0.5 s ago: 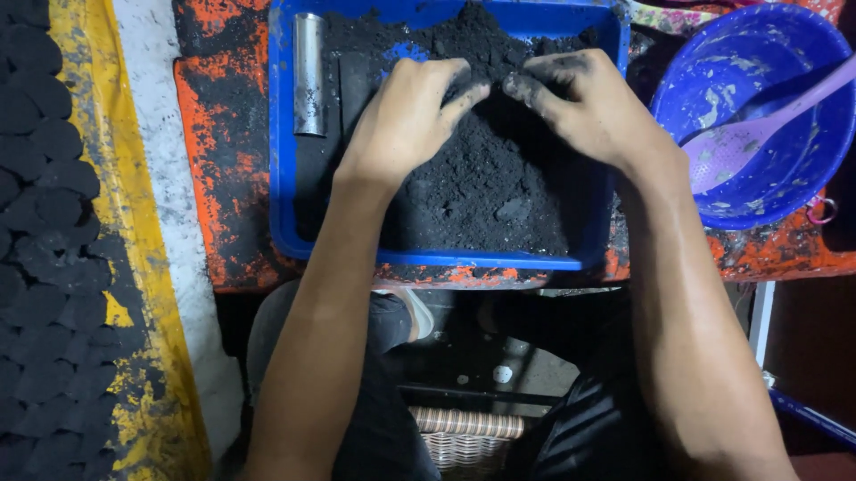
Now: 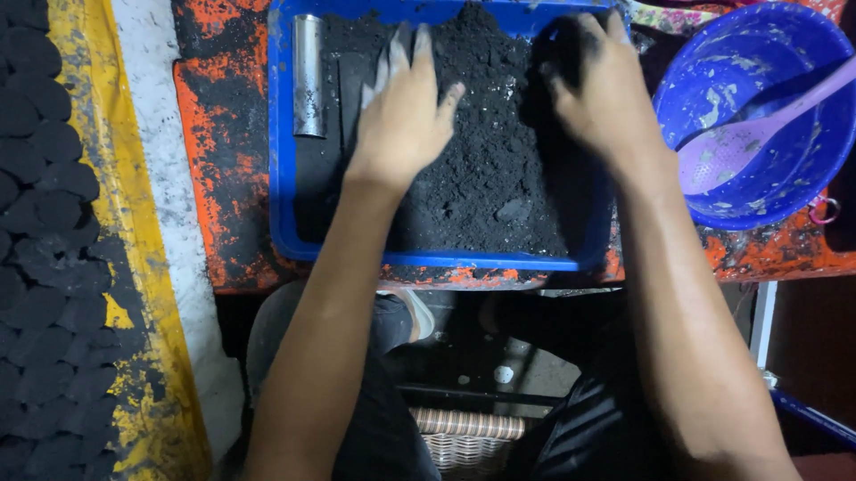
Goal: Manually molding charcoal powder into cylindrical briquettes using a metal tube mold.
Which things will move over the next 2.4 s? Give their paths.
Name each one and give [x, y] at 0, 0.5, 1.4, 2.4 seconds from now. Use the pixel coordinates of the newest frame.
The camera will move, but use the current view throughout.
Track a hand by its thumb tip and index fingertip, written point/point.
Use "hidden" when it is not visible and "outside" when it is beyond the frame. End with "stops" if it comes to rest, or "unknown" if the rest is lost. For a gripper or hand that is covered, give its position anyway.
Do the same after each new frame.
left hand: [462, 87]/[426, 27] [457, 105]/[461, 67] [479, 72]/[444, 84] [475, 93]/[442, 86]
right hand: [546, 69]/[556, 19] [538, 91]/[524, 73] [518, 63]/[520, 45] [539, 73]/[567, 84]

